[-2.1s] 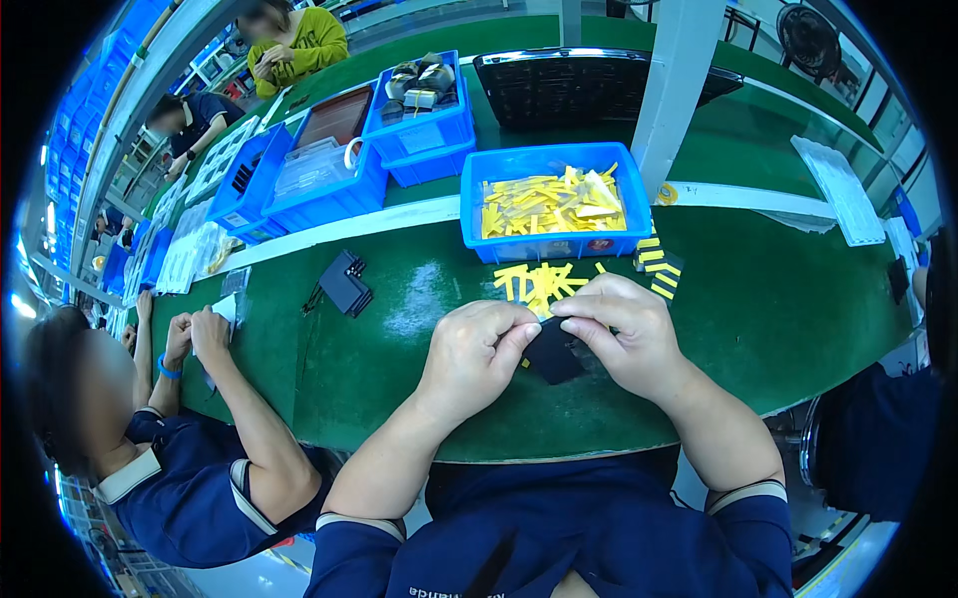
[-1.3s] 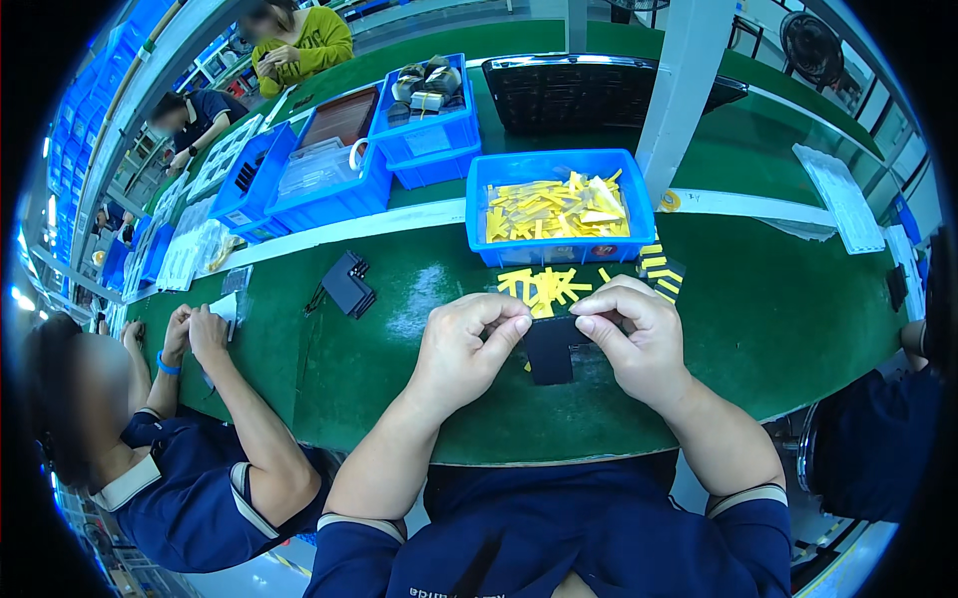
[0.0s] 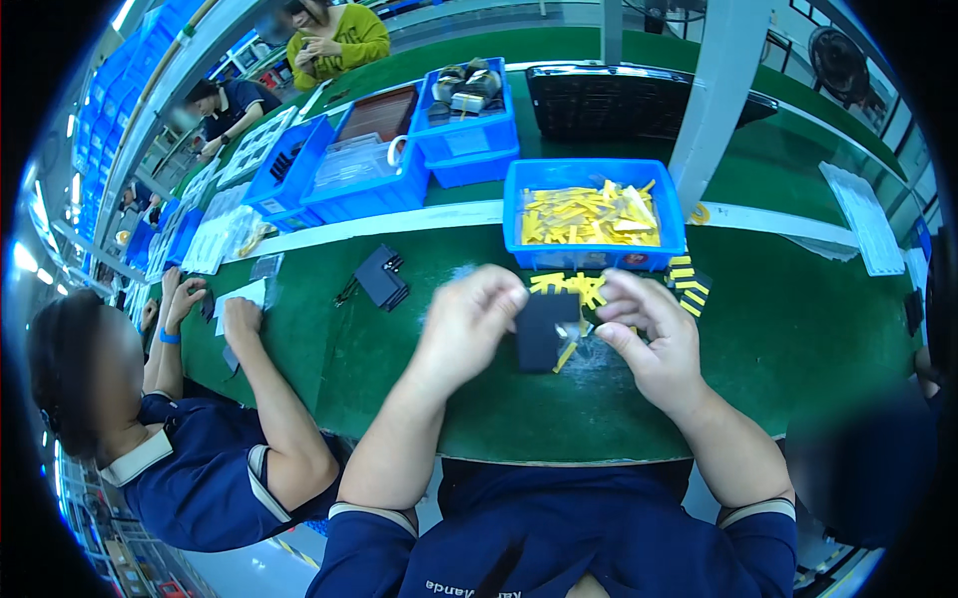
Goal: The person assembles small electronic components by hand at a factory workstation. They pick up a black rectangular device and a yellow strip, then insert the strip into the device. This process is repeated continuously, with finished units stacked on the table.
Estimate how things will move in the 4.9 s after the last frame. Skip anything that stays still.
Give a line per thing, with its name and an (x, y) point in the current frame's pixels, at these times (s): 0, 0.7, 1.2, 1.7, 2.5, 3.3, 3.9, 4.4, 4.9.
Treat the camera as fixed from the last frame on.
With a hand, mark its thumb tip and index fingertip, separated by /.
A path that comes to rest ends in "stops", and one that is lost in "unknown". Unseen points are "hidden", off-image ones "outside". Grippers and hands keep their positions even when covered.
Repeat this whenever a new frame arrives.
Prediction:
black L-shaped battery: (542, 326) (374, 279) stops
stack of black L-shaped batteries: (913, 311) (913, 311) (913, 311) (913, 311) (912, 314) (895, 315) (802, 369) (667, 413) (592, 407)
left hand: (520, 291)/(520, 297) (352, 255)/(334, 249) (554, 345)/(562, 331) (712, 419)/(711, 419) (757, 393)/(754, 396) (751, 385)/(747, 386) (743, 360)/(732, 328) (630, 372)/(619, 351) (582, 370)/(564, 339)
right hand: (601, 330)/(609, 280) (601, 352)/(599, 319) (839, 280)/(842, 272) (895, 334)/(904, 330) (901, 331)/(924, 322) (881, 340)/(905, 319) (768, 412)/(816, 364) (628, 442)/(686, 397) (568, 438)/(613, 388)

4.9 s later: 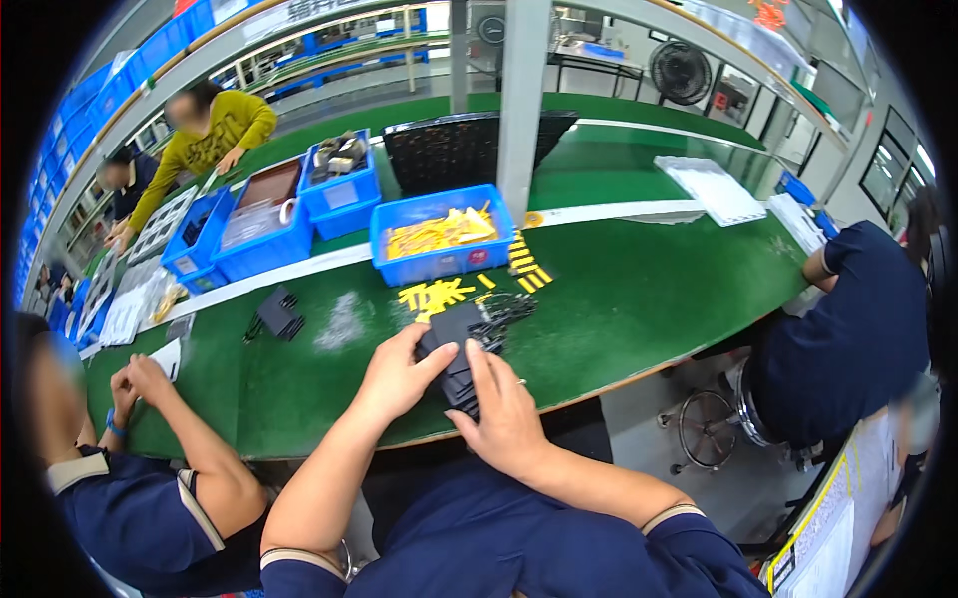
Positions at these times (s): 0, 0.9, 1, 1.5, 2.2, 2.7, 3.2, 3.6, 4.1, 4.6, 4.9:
stack of black L-shaped batteries: (460, 356) (452, 346) (447, 344) (436, 333) stops
yellow and black striped tape sheet: (518, 251) (518, 251) (518, 251) (529, 263) (459, 234) (503, 234) (491, 249) (493, 261) (492, 271) (483, 291) (453, 299)
black L-shaped battery: (458, 336) (455, 342) (454, 345) (455, 348) (455, 348) (455, 348) (445, 321) (459, 316) (463, 320) (459, 313) (447, 302)
left hand: (453, 349)/(436, 335) (447, 356)/(436, 320) (442, 347)/(429, 308) (435, 282)/(433, 275) (440, 280)/(437, 268) (420, 310)/(411, 296) (456, 315)/(444, 289) (451, 292)/(451, 276) (449, 301)/(450, 278) (449, 300)/(444, 271) (443, 291)/(432, 266)
right hand: (461, 414)/(477, 344) (482, 414)/(480, 356) (526, 343)/(527, 305) (530, 252)/(542, 256) (452, 259)/(453, 255) (474, 243)/(477, 235) (469, 260)/(468, 247) (469, 273)/(465, 258) (465, 276)/(460, 259) (465, 280)/(460, 261) (472, 279)/(457, 260)

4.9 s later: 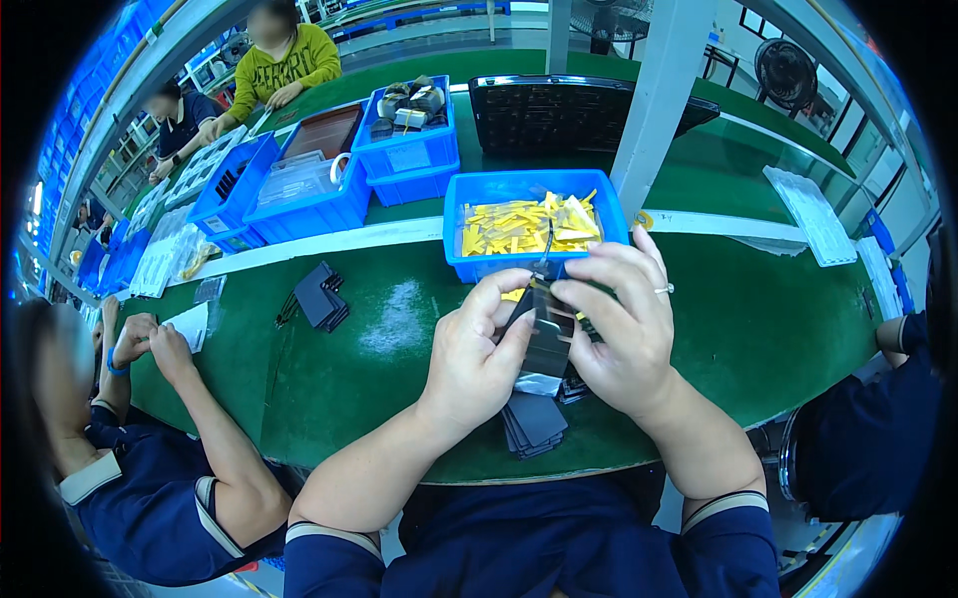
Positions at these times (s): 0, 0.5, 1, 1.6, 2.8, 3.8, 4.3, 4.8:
yellow and black striped tape sheet: (549, 338) (562, 367) (600, 360) (609, 286) (584, 328) (624, 235) (603, 242) (591, 244)
black L-shaped battery: (537, 332) (534, 324) (543, 334) (541, 324) (520, 309) (542, 330) (545, 331) (553, 350)
left hand: (536, 318)/(526, 281) (531, 317)/(520, 282) (545, 339)/(550, 281) (532, 313)/(528, 269) (507, 298)/(491, 262) (530, 314)/(519, 281) (530, 317)/(520, 281) (538, 323)/(534, 286)
right hand: (577, 310)/(567, 290) (550, 336)/(561, 321) (555, 345)/(562, 324) (584, 290)/(594, 277) (570, 312)/(581, 302) (582, 277)/(581, 255) (581, 278)/(577, 271) (588, 293)/(586, 289)

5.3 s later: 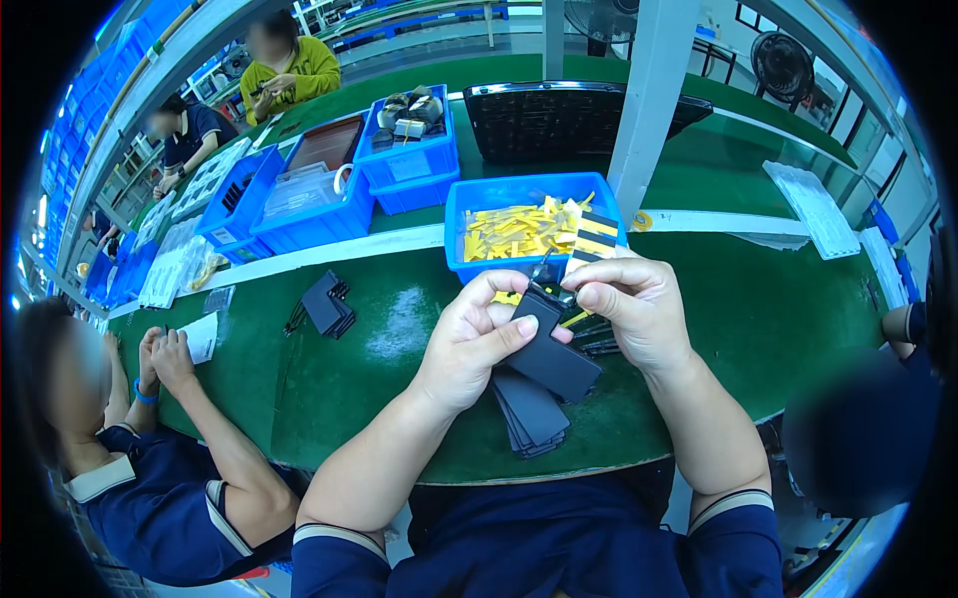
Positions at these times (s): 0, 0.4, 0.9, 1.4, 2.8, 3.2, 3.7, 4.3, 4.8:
yellow and black striped tape sheet: (593, 245) (603, 233) (562, 279) (599, 269) (579, 303) (575, 300) (572, 349) (579, 350) (595, 293)
black L-shaped battery: (545, 350) (411, 278) (400, 307) stops
black L-shaped battery: (536, 408) (536, 408) (536, 408) (536, 408) (548, 355) (545, 343) (533, 329) (536, 335) (543, 331)
left hand: (528, 317)/(527, 285) (403, 254)/(394, 235) (524, 312)/(523, 279) (497, 324)/(488, 307) (546, 334)/(542, 311) (534, 323)/(531, 297) (533, 322)/(527, 293) (542, 344)/(540, 282) (531, 320)/(523, 289)
right hand: (578, 295)/(567, 278) (585, 262)/(571, 238) (546, 305)/(557, 229) (572, 281)/(583, 243) (560, 308)/(557, 291) (561, 317)/(558, 289) (557, 339)/(556, 330) (547, 345)/(554, 333) (576, 306)/(585, 287)

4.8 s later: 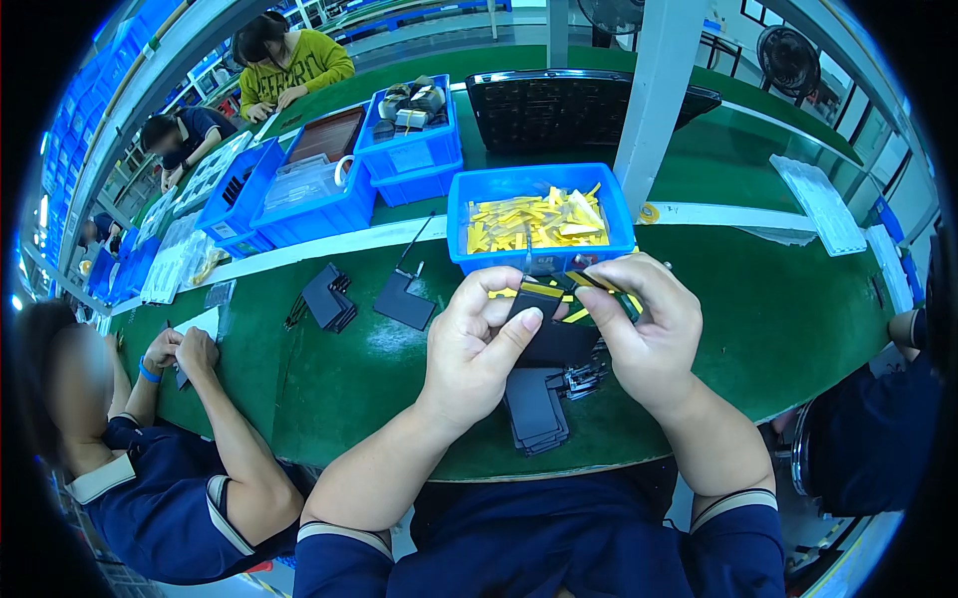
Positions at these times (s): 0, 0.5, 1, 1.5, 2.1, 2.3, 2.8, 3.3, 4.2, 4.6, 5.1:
yellow and black striped tape sheet: (602, 287) (590, 299) (592, 255) (608, 241) (591, 251) (593, 245) (590, 252) (596, 254) (578, 271) (579, 288) (593, 259)
black L-shaped battery: (548, 329) (543, 326) (533, 324) (541, 328) (545, 328) (546, 336) (547, 355) (547, 356) (402, 295) stops
left hand: (535, 314)/(527, 282) (543, 322)/(525, 290) (519, 301)/(509, 275) (530, 310)/(518, 283) (531, 309)/(522, 282) (533, 312)/(528, 283) (531, 315)/(532, 287) (533, 316)/(531, 285) (413, 257)/(385, 233) (525, 308)/(526, 282) (539, 367)/(518, 300)
right hand: (582, 300)/(591, 281) (576, 298)/(582, 290) (578, 279)/(584, 217) (581, 274)/(580, 251) (581, 278)/(578, 273) (577, 284)/(580, 279) (581, 313)/(563, 281) (580, 311)/(571, 282) (565, 285)/(582, 200) (559, 300)/(556, 277) (585, 266)/(583, 247)

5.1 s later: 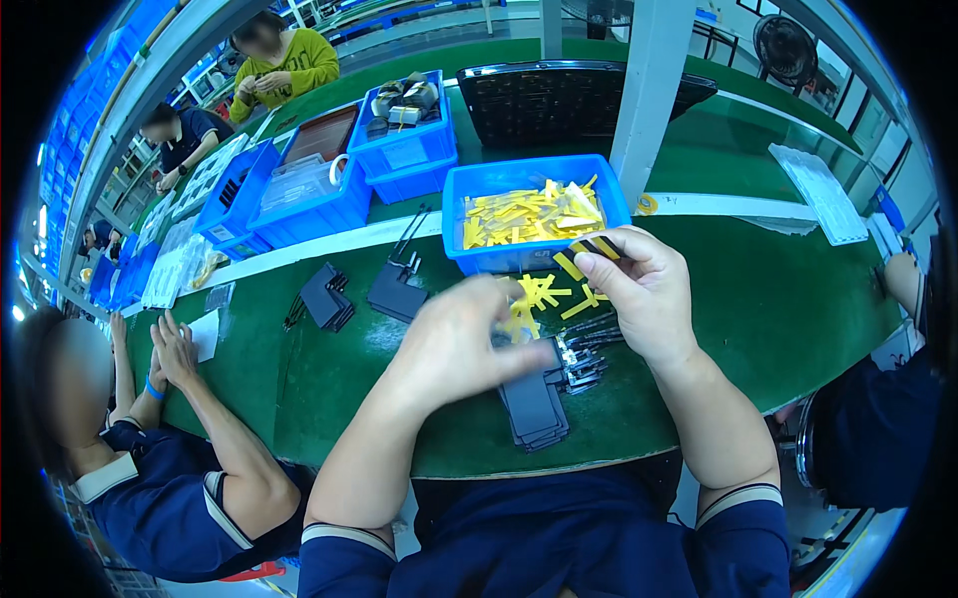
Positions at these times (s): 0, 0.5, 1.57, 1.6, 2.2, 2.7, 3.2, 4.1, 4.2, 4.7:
yellow and black striped tape sheet: (590, 251) (580, 288) (583, 294) (583, 294) (551, 312) (567, 328) (581, 328) (596, 285) (590, 280) (584, 281)
black L-shaped battery: (531, 393) (539, 352) (548, 346) (548, 346) (540, 334) (533, 324) (535, 323) stops
left hand: (537, 362)/(515, 294) (534, 312)/(539, 296) (541, 319)/(540, 293) (543, 320)/(541, 293) (528, 306)/(520, 279) (529, 309)/(516, 283) (540, 326)/(533, 276) (523, 306)/(517, 275) stops
right hand: (581, 258)/(579, 240) (566, 293)/(563, 272) (561, 294)/(567, 283) (560, 295)/(568, 284) (573, 300)/(568, 291) (556, 317)/(559, 312) (554, 323)/(559, 316) (576, 288)/(579, 274) stops

